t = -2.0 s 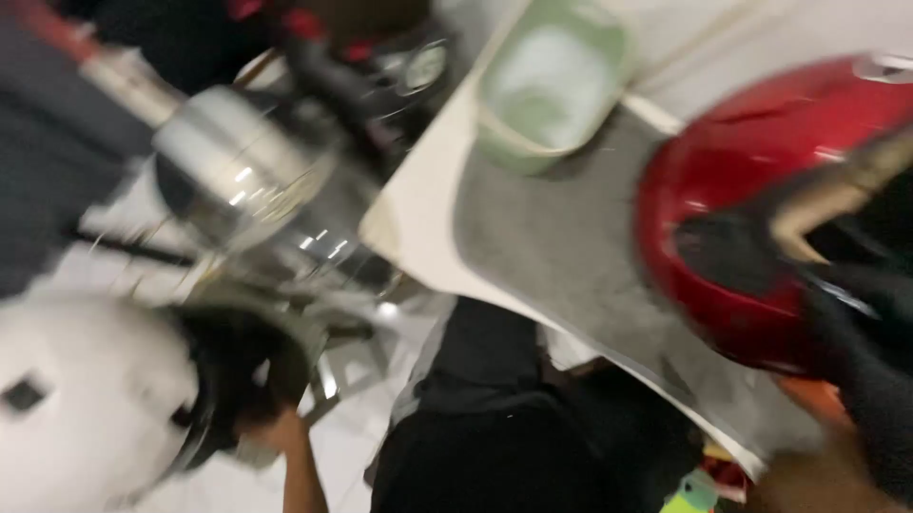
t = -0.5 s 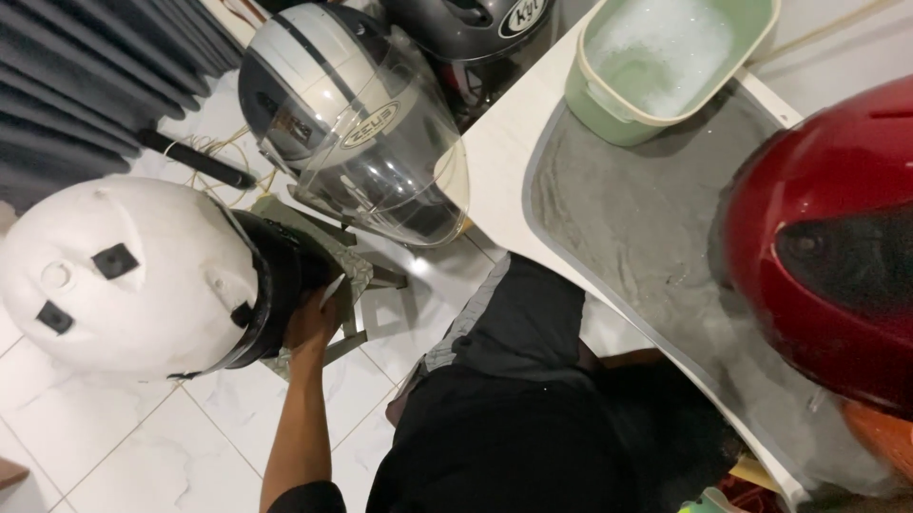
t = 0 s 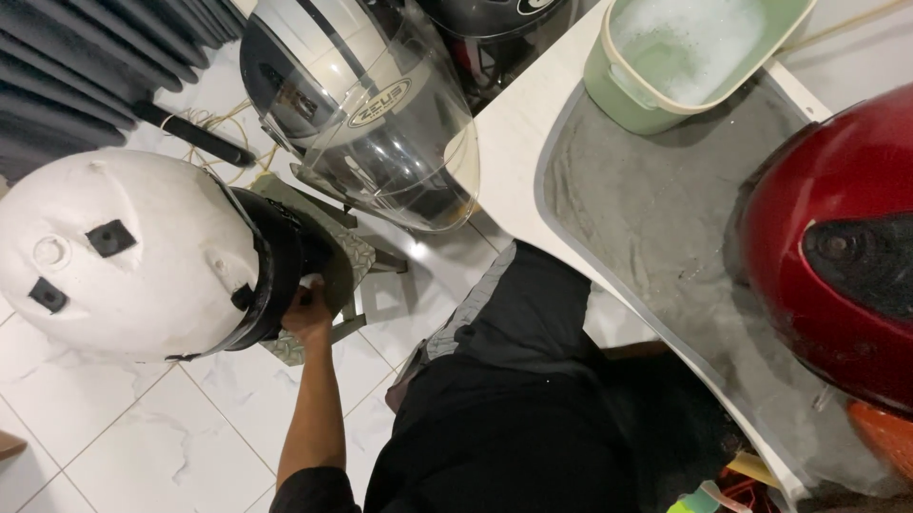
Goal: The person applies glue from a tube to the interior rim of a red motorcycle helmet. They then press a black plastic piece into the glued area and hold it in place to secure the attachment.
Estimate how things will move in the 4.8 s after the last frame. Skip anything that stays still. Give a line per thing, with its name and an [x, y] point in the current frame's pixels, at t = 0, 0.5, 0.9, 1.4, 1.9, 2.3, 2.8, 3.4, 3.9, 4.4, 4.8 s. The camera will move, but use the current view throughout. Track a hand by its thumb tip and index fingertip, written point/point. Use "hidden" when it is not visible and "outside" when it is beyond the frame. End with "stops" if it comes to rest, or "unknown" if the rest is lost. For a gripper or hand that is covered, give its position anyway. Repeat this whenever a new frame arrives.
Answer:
left hand: [318, 282]/[312, 296] [304, 296]/[299, 298] [429, 338]/[427, 329] [910, 268]/outside [904, 217]/outside outside outside outside outside outside outside

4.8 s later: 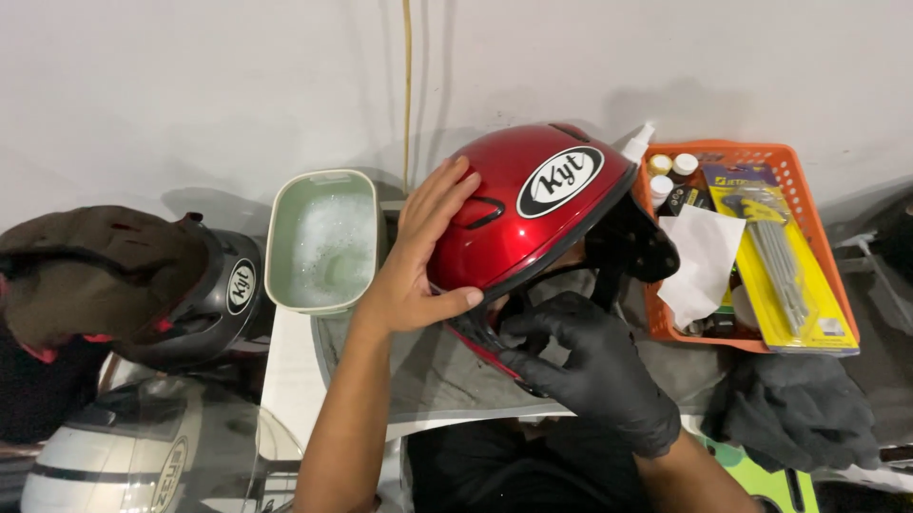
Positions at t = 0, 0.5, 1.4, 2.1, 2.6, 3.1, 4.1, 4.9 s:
red motorcycle helmet: [539, 235] [541, 233] [477, 196] [484, 206] stops
small colorful glue box: hidden hidden hidden hidden [734, 282] [673, 323] [529, 419] [513, 426]
black helmet trim strip: hidden hidden [458, 263] [483, 262] stops
left hand: [484, 293]/[476, 179] [495, 296]/[481, 181] [442, 242]/[386, 161] [442, 287]/[406, 237] [465, 387]/[456, 371] [512, 410]/[508, 392] [542, 427]/[530, 379] [520, 431]/[520, 389]
right hand: [506, 354]/[505, 331] [507, 351]/[507, 341] [761, 316]/[770, 303] [696, 325]/[745, 274] [730, 296]/[771, 289] unknown

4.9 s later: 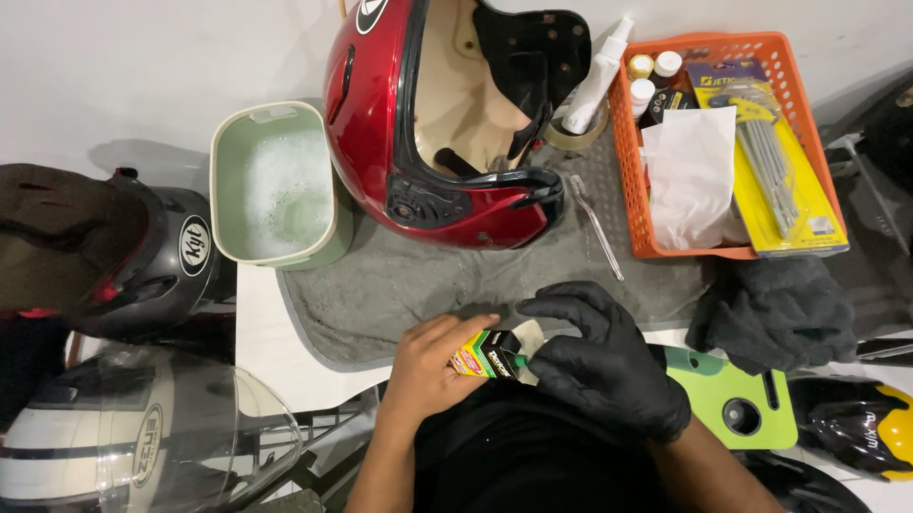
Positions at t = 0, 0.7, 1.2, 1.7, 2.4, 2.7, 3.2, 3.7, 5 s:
small colorful glue box: [485, 356] [475, 360] [433, 315] [403, 294] stops
small white glue bottle: hidden hidden [516, 296] [521, 328] [517, 299] [490, 287] [491, 291] [494, 333] [497, 370]
green glue cap: [521, 362] [511, 363] [570, 302] [593, 318] [514, 246] [545, 257] [560, 248] [534, 311] [530, 345]
left hand: [496, 361]/[493, 319] [485, 376]/[491, 328] [432, 344]/[425, 293] [459, 359]/[444, 300] [500, 314]/[519, 290] [466, 301]/[477, 272] [471, 307]/[480, 282] [519, 329]/[524, 321] [515, 342]/[524, 372]
right hand: [532, 369]/[539, 359] [513, 362]/[508, 354] [580, 309]/[582, 294] [604, 305]/[606, 298] [515, 209]/[496, 214] [558, 224]/[554, 220] [546, 261]/[548, 241] [535, 301]/[549, 313] [538, 331]/[516, 327]

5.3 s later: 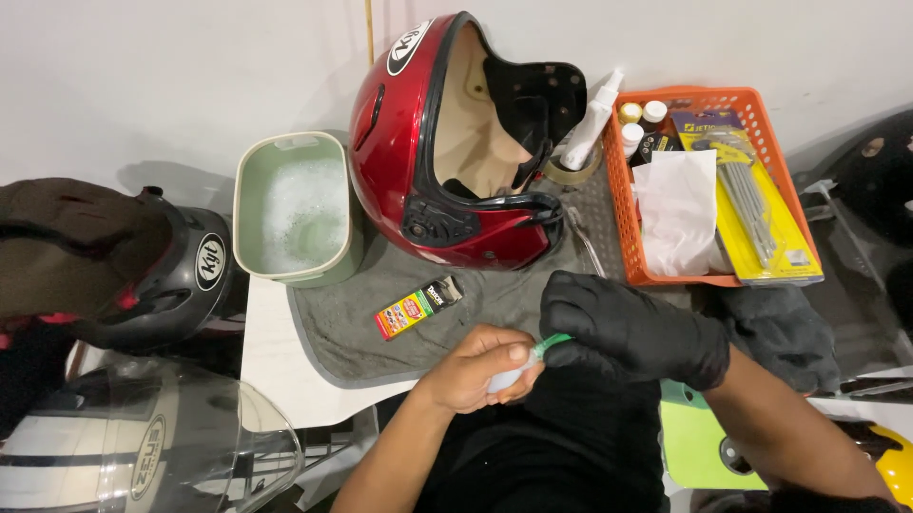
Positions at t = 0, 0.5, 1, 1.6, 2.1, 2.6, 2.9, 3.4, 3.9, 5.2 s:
red motorcycle helmet: [456, 143] [456, 143] [456, 143] [456, 143] [456, 143] [456, 143] [456, 143] [458, 142] [464, 141] [486, 213]
small white glue bottle: [508, 375] [500, 362] [496, 373] [481, 369] [436, 360] [487, 343] [534, 360] [582, 348] [605, 351] [619, 275]
green glue cap: [551, 343] [587, 325] [682, 261] [688, 262] [602, 291] [597, 293] [597, 293] [597, 293] [597, 293] hidden
left hand: [530, 349]/[532, 387] [506, 341]/[523, 372] [510, 380]/[530, 362] [499, 378]/[512, 349] [446, 364]/[458, 354] [493, 352]/[500, 321] [542, 366]/[554, 334] [494, 238]/[474, 185] [542, 222]/[485, 181] [536, 161]/[533, 161]
right hand: [554, 359]/[532, 330] [598, 333]/[580, 316] [687, 273]/[686, 253] [702, 284]/[693, 256] [610, 294]/[609, 289] [577, 353]/[573, 322] [528, 372]/[521, 354] [579, 357]/[566, 348] [605, 364]/[595, 342] [609, 282]/[613, 263]

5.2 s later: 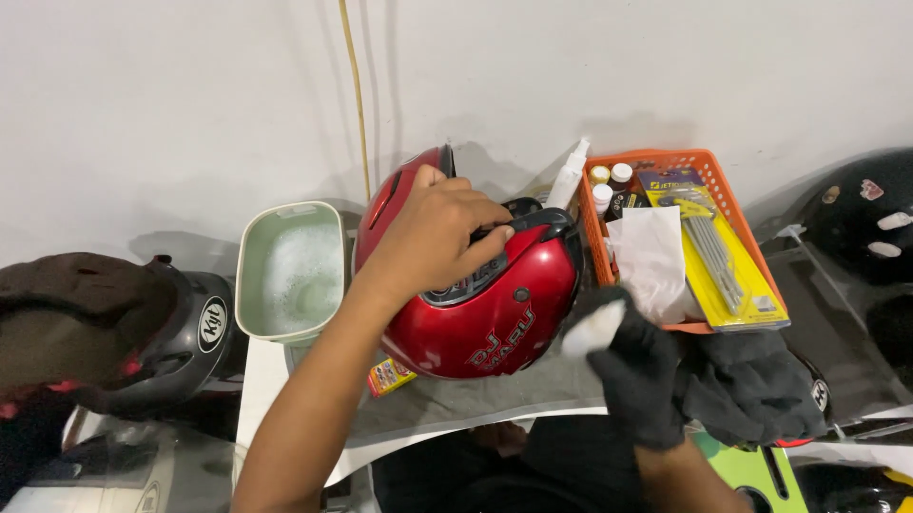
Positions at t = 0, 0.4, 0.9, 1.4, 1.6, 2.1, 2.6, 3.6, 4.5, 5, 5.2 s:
small white glue bottle: [592, 331] [609, 202] [603, 213] [604, 213] [604, 213] [603, 215] [599, 221] [528, 237] [529, 241] [545, 246] [535, 239]
black helmet trim strip: hidden [519, 256] [519, 257] [516, 257] [516, 255] [523, 257] [509, 211] [465, 176] [466, 170] stops
left hand: [508, 232]/[507, 231] [520, 268]/[527, 251] [512, 261]/[500, 268] [514, 252]/[500, 260] [512, 247]/[499, 259] [522, 261]/[506, 263] [501, 223]/[506, 234] [457, 183]/[481, 200] [458, 175]/[481, 193] [452, 171]/[477, 191] [451, 170]/[475, 191]
right hand: [583, 338]/[586, 319] [609, 229]/[612, 209] [598, 237]/[599, 218] [600, 237]/[608, 217] [600, 238]/[608, 216] [601, 239]/[604, 219] [592, 240]/[596, 223] [547, 245]/[568, 214] [549, 227]/[549, 224] [572, 234]/[549, 229] [557, 233]/[544, 227]

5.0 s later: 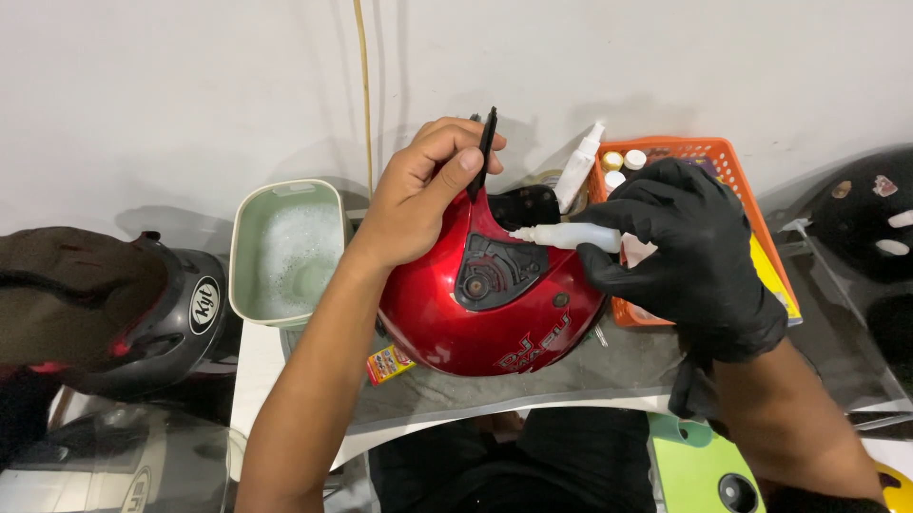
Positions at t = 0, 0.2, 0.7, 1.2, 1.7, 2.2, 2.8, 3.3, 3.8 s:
small white glue bottle: [571, 237] [560, 229] [543, 215] [597, 202] [549, 195] [542, 180] [729, 245] [633, 338] [630, 336]
black helmet trim strip: [485, 147] [483, 147] [465, 138] [474, 143] [481, 153] [481, 154] [488, 161] [496, 171] [496, 172]
left hand: [476, 152]/[498, 175] [473, 150]/[497, 175] [456, 143]/[479, 164] [465, 152]/[483, 171] [471, 159]/[494, 176] [470, 161]/[494, 178] [479, 171]/[488, 178] [490, 184]/[494, 190] [488, 187]/[493, 186]
right hand: [597, 224]/[574, 218] [582, 223]/[569, 216] [564, 211]/[544, 202] [615, 200]/[614, 195] [564, 201]/[553, 179] [556, 186]/[553, 175] [716, 269]/[701, 246] [624, 350]/[630, 338] [639, 363]/[660, 336]

